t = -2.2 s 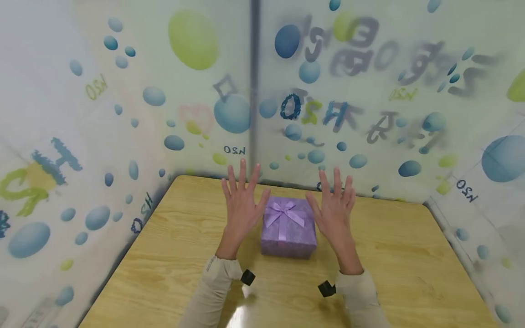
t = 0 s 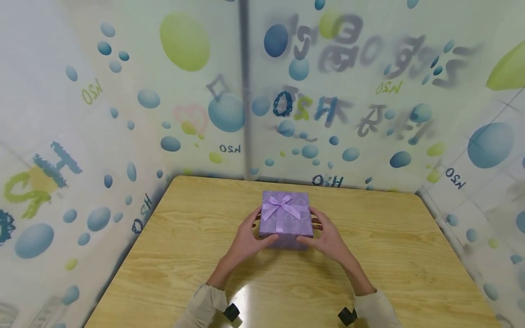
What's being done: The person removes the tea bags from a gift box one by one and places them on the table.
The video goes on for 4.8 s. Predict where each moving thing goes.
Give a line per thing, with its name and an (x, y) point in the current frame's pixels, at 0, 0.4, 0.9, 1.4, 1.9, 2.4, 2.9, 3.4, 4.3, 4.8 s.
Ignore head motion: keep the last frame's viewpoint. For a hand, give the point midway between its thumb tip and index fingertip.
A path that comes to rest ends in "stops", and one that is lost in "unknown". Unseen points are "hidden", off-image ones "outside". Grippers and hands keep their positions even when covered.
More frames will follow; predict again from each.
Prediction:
purple gift box lid with bow: (286, 214) (286, 213) (286, 208) (282, 205) (266, 203) (244, 206) (230, 207) (220, 206) (217, 217) (216, 217)
left hand: (267, 220) (267, 219) (266, 215) (260, 213) (246, 211) (226, 216) (212, 218) (205, 219) (201, 227) (199, 225)
right hand: (298, 222) (298, 223) (298, 219) (294, 216) (279, 214) (257, 221) (241, 223) (231, 223) (227, 229) (228, 229)

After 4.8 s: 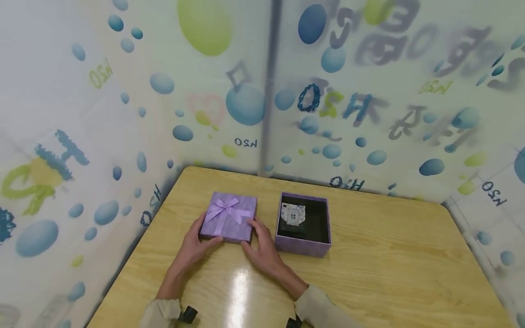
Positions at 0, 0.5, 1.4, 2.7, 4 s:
left hand: (210, 223) (209, 223) (210, 223) (287, 203) (296, 213)
right hand: (240, 230) (239, 231) (242, 231) (287, 275) (302, 212)

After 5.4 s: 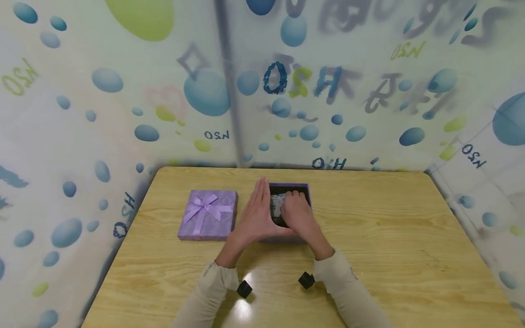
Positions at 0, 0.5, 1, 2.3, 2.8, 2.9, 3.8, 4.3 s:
black and white tea bag: (278, 207) (278, 207) (277, 205) (289, 191) (308, 186) (312, 186) (326, 182) (325, 188)
right hand: (281, 204) (280, 203) (277, 204) (296, 181) (315, 175) (319, 175) (332, 174) (331, 181)

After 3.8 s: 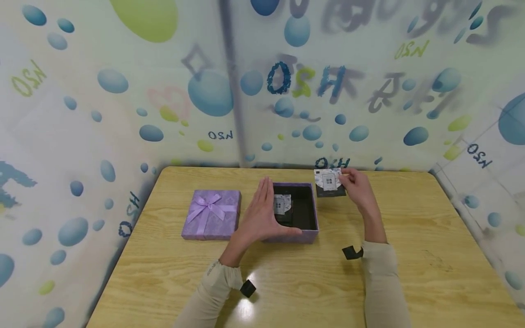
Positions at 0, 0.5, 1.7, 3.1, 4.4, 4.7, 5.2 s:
right hand: (336, 173) (334, 181) (335, 182) (300, 178) (279, 213) (280, 212) (281, 208)

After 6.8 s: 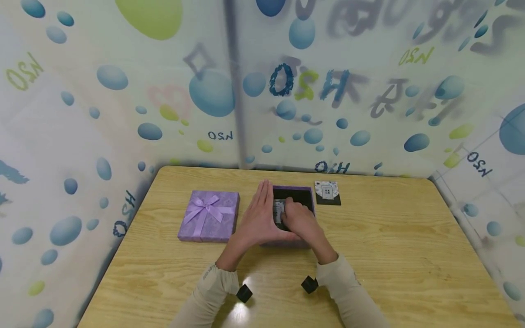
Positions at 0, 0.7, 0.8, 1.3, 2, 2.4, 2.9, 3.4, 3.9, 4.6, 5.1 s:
black and white tea bag: (280, 212) (280, 212) (279, 212) (280, 212) (279, 209) (279, 206) (283, 202) (290, 197) (303, 192) (319, 186) (339, 186)
right hand: (280, 211) (281, 210) (280, 211) (280, 210) (278, 206) (276, 203) (282, 195) (294, 190) (306, 186) (324, 181) (344, 181)

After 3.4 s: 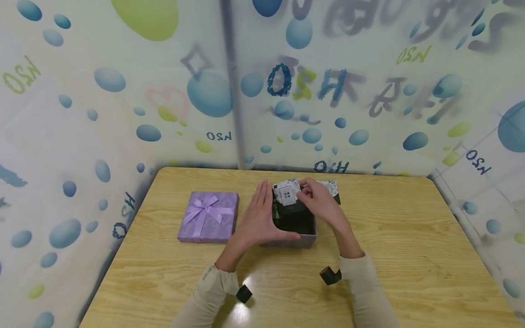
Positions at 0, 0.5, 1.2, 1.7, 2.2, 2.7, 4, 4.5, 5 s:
black and white tea bag: (289, 197) (301, 192) (318, 186) (338, 185) (350, 189) (355, 191) (355, 195) stops
right hand: (293, 190) (305, 186) (323, 181) (343, 180) (357, 186) (364, 188) (358, 190) (357, 188) (334, 183)

